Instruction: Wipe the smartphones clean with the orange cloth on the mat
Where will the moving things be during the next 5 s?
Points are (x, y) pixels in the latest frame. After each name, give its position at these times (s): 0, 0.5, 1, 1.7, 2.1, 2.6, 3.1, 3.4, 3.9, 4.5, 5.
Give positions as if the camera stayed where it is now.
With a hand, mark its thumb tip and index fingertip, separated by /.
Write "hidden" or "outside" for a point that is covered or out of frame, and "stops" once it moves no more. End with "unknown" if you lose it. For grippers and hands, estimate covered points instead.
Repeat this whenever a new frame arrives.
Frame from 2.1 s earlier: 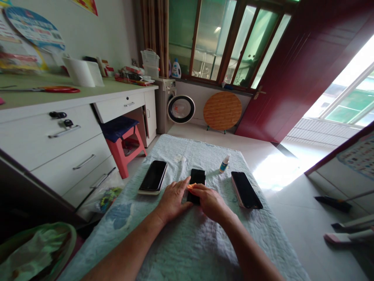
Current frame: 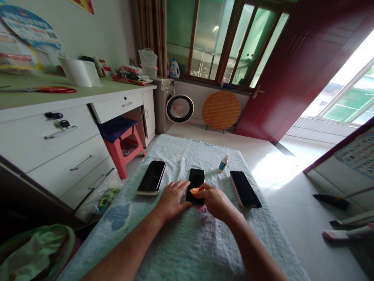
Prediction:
orange cloth: (195, 191) (191, 190) (189, 195) (187, 195) (189, 195) (197, 201) (198, 203) (196, 201) (193, 190) (192, 196) (194, 190)
right hand: (201, 198)/(191, 195) (198, 200)/(186, 194) (196, 204)/(185, 205) (191, 205)/(181, 200) (195, 203)/(187, 206) (203, 202)/(199, 209) (203, 203)/(199, 209) (201, 204)/(196, 207) (202, 206)/(189, 192) (200, 199)/(188, 200) (200, 202)/(190, 193)

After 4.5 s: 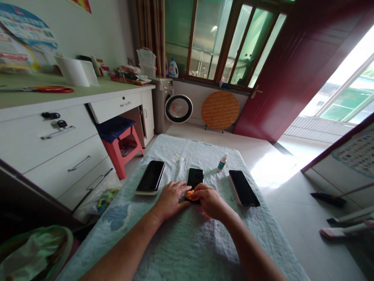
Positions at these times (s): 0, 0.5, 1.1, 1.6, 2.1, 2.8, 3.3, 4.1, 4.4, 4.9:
orange cloth: (191, 195) (192, 190) (193, 191) (191, 190) (191, 191) (189, 193) (200, 197) (198, 192) (199, 197) (198, 185)
right hand: (199, 198)/(187, 199) (199, 201)/(189, 193) (199, 197)/(190, 193) (198, 199)/(187, 194) (199, 200)/(187, 193) (197, 199)/(185, 197) (205, 195)/(201, 201) (203, 194)/(196, 197) (207, 195)/(199, 200) (205, 191)/(195, 186)

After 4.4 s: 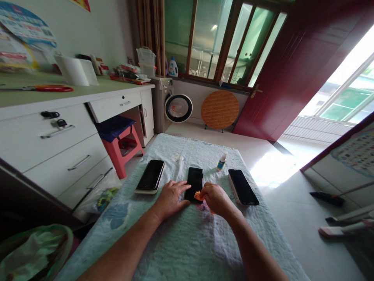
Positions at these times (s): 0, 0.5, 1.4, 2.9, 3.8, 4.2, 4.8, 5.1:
orange cloth: (198, 196) (197, 184) (200, 184) (200, 182) (199, 183) (199, 186) (199, 180) (199, 186)
right hand: (206, 194)/(199, 199) (205, 190)/(194, 184) (206, 191)/(197, 189) (206, 193)/(197, 187) (205, 192)/(197, 190) (204, 189)/(199, 191) (206, 189)/(197, 183) (203, 193)/(197, 191)

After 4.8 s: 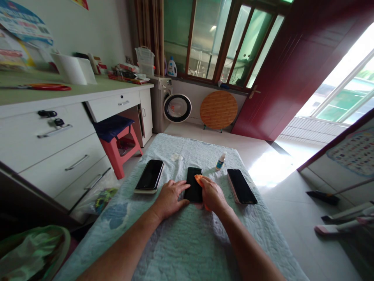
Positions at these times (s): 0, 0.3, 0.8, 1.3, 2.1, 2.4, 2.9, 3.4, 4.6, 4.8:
orange cloth: (199, 180) (198, 186) (198, 180) (198, 171) (190, 175) (186, 189) (192, 198) (199, 181) (204, 185) (202, 185)
left hand: (190, 202)/(191, 186) (190, 202)/(191, 186) (190, 202)/(191, 186) (191, 202)/(191, 186) (191, 202)/(188, 173) (189, 201)/(189, 180) (190, 200)/(191, 187) (187, 202)/(191, 186) (192, 199)/(192, 184) (188, 195)/(191, 182)
right hand: (205, 188)/(197, 182) (203, 193)/(196, 191) (203, 190)/(196, 182) (203, 176)/(198, 174) (188, 183)/(181, 182) (185, 199)/(178, 196) (199, 201)/(193, 207) (203, 193)/(197, 185) (205, 185)/(201, 178) (203, 186)/(199, 179)

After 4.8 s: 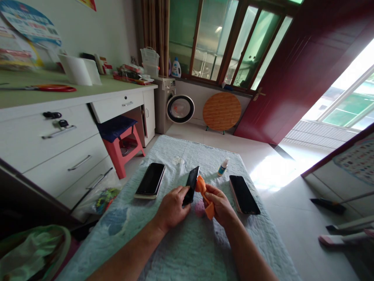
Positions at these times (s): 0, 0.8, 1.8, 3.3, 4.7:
orange cloth: (204, 192) (201, 186) (205, 187) (200, 184) (196, 173)
teal-backed smartphone: (191, 187) (195, 196) (198, 197) (195, 193) (195, 192)
left hand: (188, 202)/(193, 188) (195, 216)/(195, 192) (194, 215)/(193, 200) (189, 210)/(189, 193) (189, 212)/(194, 197)
right hand: (205, 193)/(201, 186) (205, 193)/(198, 188) (209, 199)/(199, 194) (204, 195)/(196, 187) (201, 178)/(195, 178)

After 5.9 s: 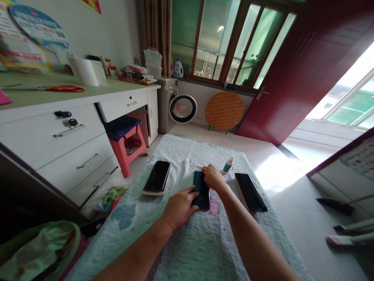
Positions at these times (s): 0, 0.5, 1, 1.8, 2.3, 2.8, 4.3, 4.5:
orange cloth: (204, 169) (195, 169) (192, 176) (197, 179) (201, 176) (197, 175) stops
right hand: (207, 174)/(203, 174) (196, 173)/(193, 175) (193, 183)/(190, 182) (202, 194)/(192, 180) (206, 187)/(197, 175) (203, 186)/(194, 176) stops

